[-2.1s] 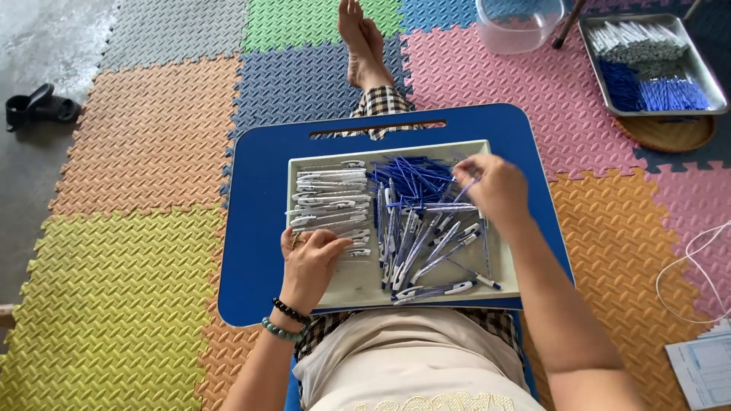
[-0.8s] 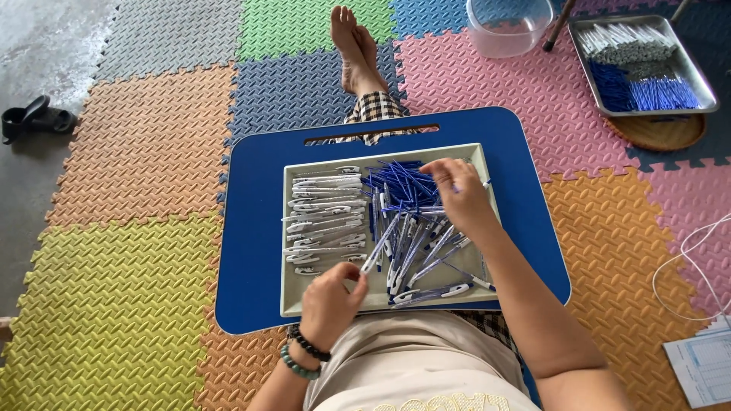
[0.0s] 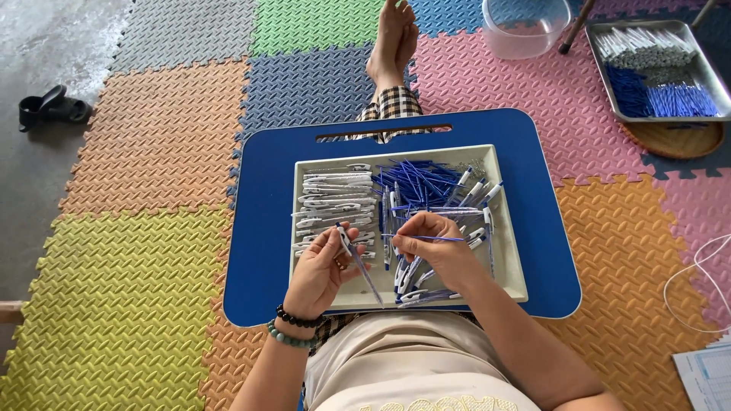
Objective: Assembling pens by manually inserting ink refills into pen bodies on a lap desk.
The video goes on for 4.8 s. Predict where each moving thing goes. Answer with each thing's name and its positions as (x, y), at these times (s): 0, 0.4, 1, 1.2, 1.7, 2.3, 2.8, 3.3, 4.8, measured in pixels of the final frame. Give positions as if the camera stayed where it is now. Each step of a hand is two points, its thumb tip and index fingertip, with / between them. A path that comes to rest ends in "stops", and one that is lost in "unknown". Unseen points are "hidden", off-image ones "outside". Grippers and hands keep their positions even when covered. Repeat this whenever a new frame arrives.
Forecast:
clear pen with white clip: (359, 263) (369, 259) (374, 261) (374, 259) (370, 267) (377, 300) (355, 291) (367, 287) (341, 249)
thin blue ink refill: (432, 239) (414, 253) (418, 271) (419, 273) (432, 232) (439, 199) (436, 182) (417, 231) (443, 220)
thin blue ink refill: hidden hidden hidden hidden hidden (404, 227) (417, 198) hidden hidden
left hand: (332, 233)/(344, 224) (350, 231)/(359, 220) (360, 239)/(365, 220) (364, 245)/(367, 223) (359, 235)/(365, 226) (387, 262)/(395, 257) (362, 252)/(372, 247) (372, 249)/(380, 247) (347, 254)/(358, 231)
right hand: (393, 240)/(400, 236) (376, 261)/(382, 252) (373, 266)/(381, 263) (373, 263)/(384, 262) (392, 235)/(394, 226) (418, 191)/(409, 199) (413, 196)/(422, 191) (386, 239)/(381, 253) (430, 212)/(419, 210)

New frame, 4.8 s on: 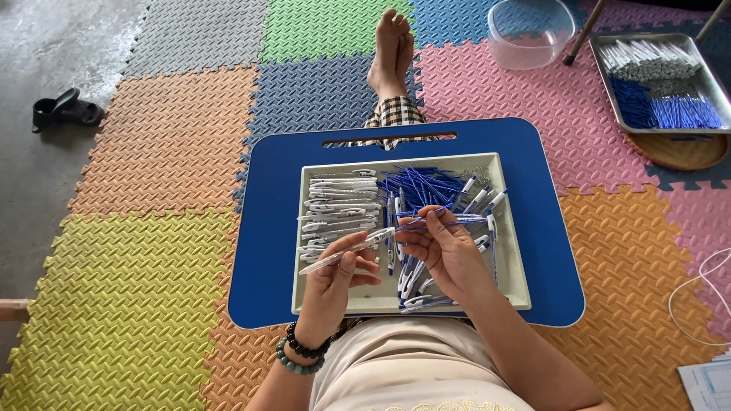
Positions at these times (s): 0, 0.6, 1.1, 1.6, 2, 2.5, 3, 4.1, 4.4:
clear pen with white clip: (451, 267) (451, 267) (451, 267) (451, 267) (451, 267) (451, 268) (446, 244) (383, 284) (371, 277)
thin blue ink refill: (448, 224) (522, 186) (523, 168) hidden hidden hidden hidden hidden hidden
left hand: (352, 256)/(363, 233) (320, 221)/(310, 187) (329, 217)/(340, 207) (322, 221)/(309, 198) (339, 227)/(317, 205) (353, 223)/(338, 198) (370, 236)/(364, 209) (389, 257)/(396, 250) (389, 260)/(391, 260)
right hand: (435, 215)/(424, 214) (505, 167)/(496, 167) (515, 153)/(509, 153) (457, 170)/(456, 171) (431, 194)/(434, 190) (445, 280)/(447, 274) (401, 254)/(402, 243) (430, 223)/(394, 225) (411, 237)/(383, 233)

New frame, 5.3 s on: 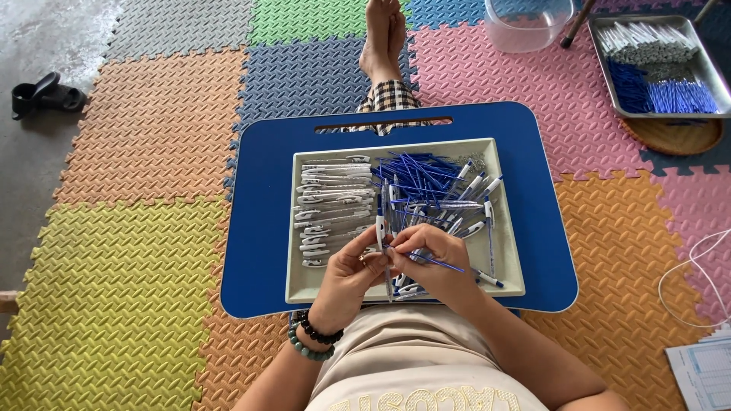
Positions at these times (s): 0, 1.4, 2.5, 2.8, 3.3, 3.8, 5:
clear pen with white clip: (385, 257) (392, 270) (380, 280) (373, 278) (374, 269) (359, 225) (343, 262)
thin blue ink refill: hidden (443, 225) (433, 181) (425, 173) (422, 208) (407, 241) (428, 221)
thin blue ink refill: hidden hidden (395, 205) (406, 186) hidden hidden hidden
left hand: (383, 260)/(379, 226) (389, 269)/(390, 237) (391, 265)/(388, 245) (380, 258)/(377, 245) (376, 243)/(383, 233) (346, 209)/(351, 189) (362, 267)/(361, 261)
right hand: (386, 259)/(395, 256) (402, 222)/(402, 224) (400, 174)/(398, 182) (408, 180)/(415, 185) (408, 194)/(393, 212) (393, 227)/(385, 244) (413, 231)/(409, 229)

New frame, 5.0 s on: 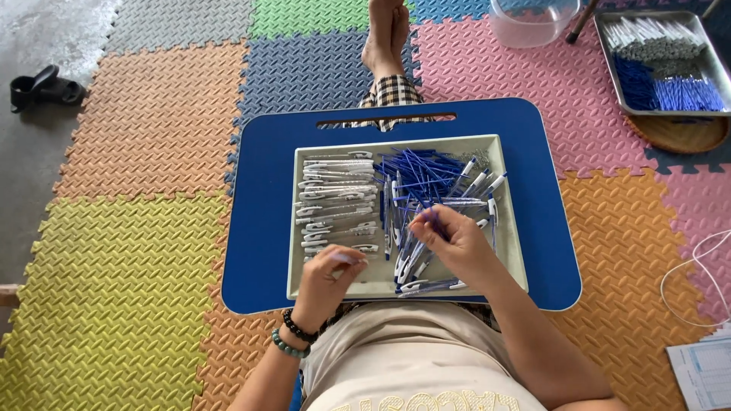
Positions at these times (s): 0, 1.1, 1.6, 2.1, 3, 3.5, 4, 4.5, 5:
clear pen with white clip: (387, 223) (387, 223) (387, 223) (386, 224) (346, 233) (375, 244) (378, 250) (377, 250) (386, 262)
thin blue ink refill: (433, 218) (481, 145) (467, 152) (450, 159) (474, 159) (454, 202) (422, 242) (415, 259) (432, 222)
left hand: (366, 264)/(364, 258) (314, 236)/(329, 220) (384, 252)/(375, 252) (391, 257)/(378, 260) (308, 218)/(314, 214) (375, 236)/(368, 210) (385, 256)/(375, 221) (385, 253)/(375, 223) (394, 263)/(386, 232)
right hand: (417, 228)/(414, 227) (476, 154)/(482, 156) (427, 165)/(427, 163) (441, 159)/(439, 172) (468, 158)/(451, 182) (419, 211)/(421, 207) (383, 249)/(392, 242) (379, 249)/(388, 249) (396, 221)/(396, 218)

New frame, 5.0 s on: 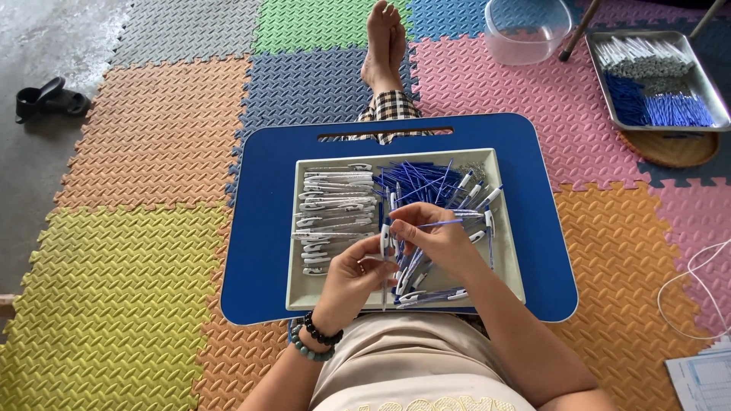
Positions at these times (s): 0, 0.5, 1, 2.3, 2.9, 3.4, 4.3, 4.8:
clear pen with white clip: (385, 265) (386, 279) (374, 273) (346, 269) (327, 230) (339, 224) hidden hidden
clear pen with white clip: (491, 244) (491, 244) (491, 244) (491, 244) (491, 244) (491, 244) (491, 242) (491, 228)
thin blue ink refill: (429, 225) (453, 195) (439, 183) hidden hidden (513, 148) hidden hidden
thin blue ink refill: hidden (412, 216) (419, 201) hidden hidden hidden hidden hidden
left hand: (392, 265)/(385, 236) (393, 280)/(395, 250) (381, 268)/(375, 234) (353, 248)/(361, 248) (317, 234)/(328, 217) (329, 229)/(326, 220) (370, 246)/(353, 209) (368, 249)/(349, 211)
right hand: (394, 224)/(394, 221) (426, 186)/(415, 189) (415, 195)/(423, 190) (401, 219)/(382, 221) (441, 193)/(433, 190) (505, 147)/(503, 148) (487, 235)/(501, 232) (488, 237)/(502, 214)

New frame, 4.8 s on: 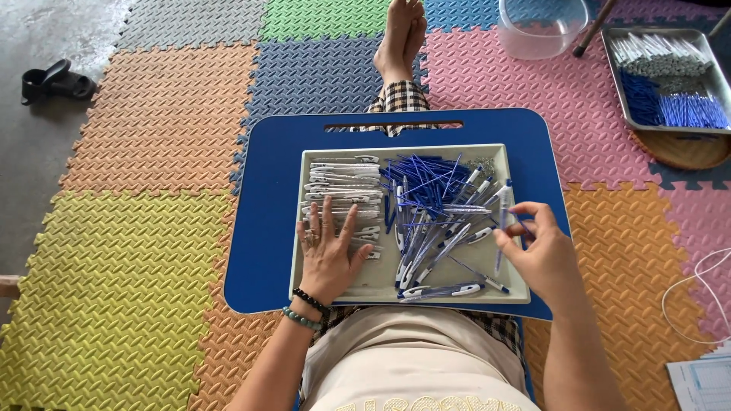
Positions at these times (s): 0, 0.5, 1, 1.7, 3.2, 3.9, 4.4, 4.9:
clear pen with white clip: (501, 229) (443, 239) (382, 256) (392, 266) (404, 278) (396, 287) (387, 286) (363, 270)
thin blue ink refill: hidden hidden (435, 220) (430, 232) (446, 223) (476, 186) hidden hidden
left hand: (374, 245)/(356, 206) (345, 216)/(317, 184) (369, 242)/(370, 225) (388, 261)/(386, 227) (403, 270)/(403, 242) (396, 280)/(398, 241) (387, 267)/(397, 244) (369, 250)/(384, 245)
right hand: (496, 238)/(512, 215) (444, 250)/(447, 224) (428, 229)/(409, 236) (403, 250)/(405, 241) (410, 226)/(409, 228) (445, 183)/(445, 173) (431, 200)/(440, 164) (407, 227)/(399, 239)

